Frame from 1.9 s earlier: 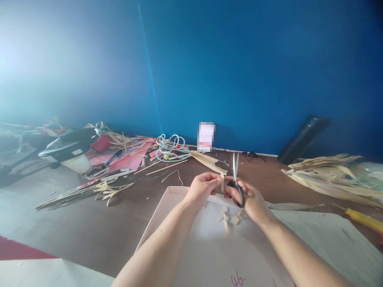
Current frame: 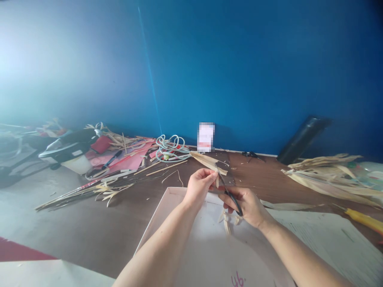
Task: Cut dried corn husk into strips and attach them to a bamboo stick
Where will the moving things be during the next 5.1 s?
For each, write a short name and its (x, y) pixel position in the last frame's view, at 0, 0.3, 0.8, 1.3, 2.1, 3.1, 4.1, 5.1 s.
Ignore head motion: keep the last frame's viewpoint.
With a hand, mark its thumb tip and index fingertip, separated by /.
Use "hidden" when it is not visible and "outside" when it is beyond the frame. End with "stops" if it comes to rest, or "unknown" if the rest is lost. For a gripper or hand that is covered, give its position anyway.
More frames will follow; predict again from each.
black-handled scissors: (228, 193) (227, 193) (227, 193) (232, 184) (253, 183) (256, 179) (260, 180) (256, 180)
small corn husk strip: (217, 179) (217, 179) (217, 179) (218, 179) (223, 185) (232, 191) (235, 196) (236, 198)
left hand: (217, 172)/(216, 176) (218, 172)/(215, 177) (218, 172)/(215, 177) (218, 172)/(216, 176) (226, 180)/(222, 183) (229, 193)/(230, 196) (230, 197)/(233, 200) (230, 200)/(234, 202)
right hand: (221, 196)/(216, 189) (221, 197)/(216, 189) (221, 196)/(217, 189) (225, 190)/(226, 182) (246, 186)/(255, 185) (249, 185)/(261, 190) (251, 187)/(267, 192) (250, 186)/(265, 191)

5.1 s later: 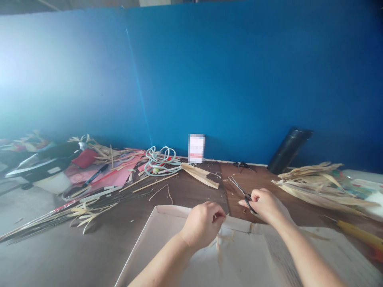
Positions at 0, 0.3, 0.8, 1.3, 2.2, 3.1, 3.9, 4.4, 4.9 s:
small corn husk strip: (227, 215) (227, 215) (227, 213) (212, 196) (205, 189) (220, 204) hidden hidden hidden
left hand: (221, 218)/(226, 220) (221, 218)/(225, 220) (223, 214)/(225, 218) (209, 200)/(211, 201) (204, 190)/(204, 191) (218, 208)/(221, 208) (217, 210)/(218, 196) unknown
right hand: (242, 200)/(257, 205) (241, 203)/(255, 206) (244, 193)/(246, 196) (227, 200)/(225, 201) (233, 194)/(232, 195) (224, 200)/(221, 201) (163, 178)/(162, 180) (166, 178)/(163, 177) (173, 177)/(171, 174)

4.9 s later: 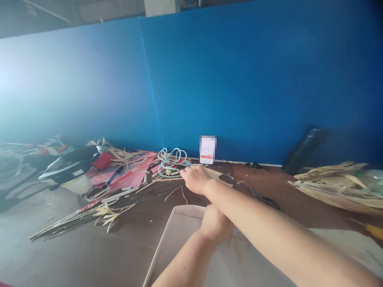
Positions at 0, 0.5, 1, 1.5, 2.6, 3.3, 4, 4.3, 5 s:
small corn husk strip: hidden (236, 201) (239, 201) (240, 208) (246, 207) (247, 202) (241, 213) stops
bamboo stick: (174, 179) (240, 167) (241, 196) (248, 199) (253, 194) (248, 194) (237, 204) stops
right hand: (188, 179)/(185, 176) (247, 187)/(242, 182) (248, 210)/(240, 206) (250, 209)/(240, 212) (256, 205)/(247, 201) (254, 208)/(246, 199) (249, 216)/(238, 205) (249, 217)/(238, 206) (252, 220)/(238, 206)

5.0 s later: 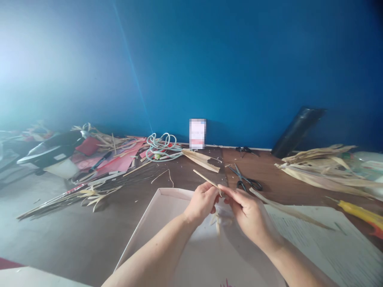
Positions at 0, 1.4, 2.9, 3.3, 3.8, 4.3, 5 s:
small corn husk strip: (220, 192) (225, 187) (226, 184) (224, 179) (225, 189) (228, 184) (225, 188)
bamboo stick: (212, 183) (216, 182) (223, 174) (231, 167) (220, 183) (227, 171) (220, 183)
left hand: (217, 191)/(219, 195) (224, 187)/(224, 195) (223, 191)/(224, 196) (220, 185)/(222, 192) (225, 189)/(224, 198) (222, 191)/(224, 196) (224, 188)/(224, 196)
right hand: (232, 198)/(220, 186) (231, 192)/(222, 185) (238, 190)/(230, 178) (241, 183)/(238, 169) (229, 190)/(221, 184) (240, 183)/(237, 175) (228, 191)/(220, 184)

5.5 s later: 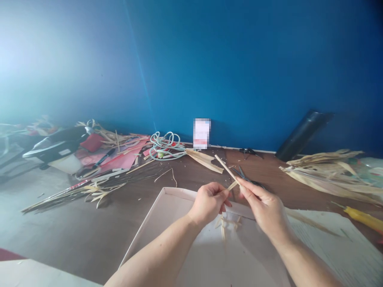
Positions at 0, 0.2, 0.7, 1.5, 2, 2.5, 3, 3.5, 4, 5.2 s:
small corn husk strip: (233, 186) (227, 181) (229, 193) hidden hidden hidden hidden hidden hidden hidden
bamboo stick: (230, 173) (241, 166) (223, 183) (243, 165) (237, 167) (229, 174) (232, 173) (228, 172) (229, 170) (221, 180)
small corn husk strip: hidden hidden hidden hidden hidden hidden hidden (213, 197) (221, 185) (230, 184)
shallow white cardboard tray: (210, 250) (210, 250) (210, 250) (210, 250) (211, 245) (209, 231) stops
left hand: (229, 191)/(229, 196) (225, 188)/(227, 193) (226, 191)/(229, 199) (221, 205)/(222, 212) (217, 192)/(220, 197) (214, 186)/(217, 190) (209, 189)/(203, 194) (212, 200)/(209, 199) (217, 190)/(215, 192) (227, 189)/(227, 193)
right hand: (243, 186)/(238, 178) (249, 183)/(244, 171) (233, 193)/(226, 185) (252, 182)/(247, 173) (248, 186)/(241, 177) (237, 188)/(231, 185) (238, 186)/(232, 184) (237, 187)/(230, 187) (239, 187)/(231, 184) (231, 192)/(224, 184)

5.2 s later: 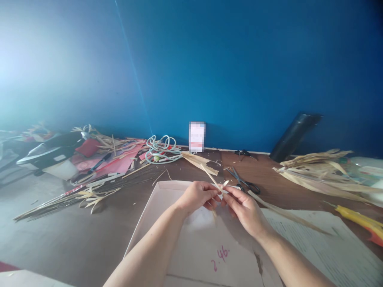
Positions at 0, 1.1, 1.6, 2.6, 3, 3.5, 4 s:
bamboo stick: (215, 183) (214, 184) (217, 183) (223, 173) (223, 173) (216, 180) (232, 168)
small corn husk strip: (224, 186) (220, 194) (223, 192) (227, 186) (222, 180) (222, 191) (226, 184)
right hand: (225, 194)/(218, 186) (225, 195)/(218, 186) (229, 195)/(221, 185) (235, 189)/(231, 180) (235, 189)/(233, 174) (226, 192)/(220, 184) (243, 186)/(240, 176)

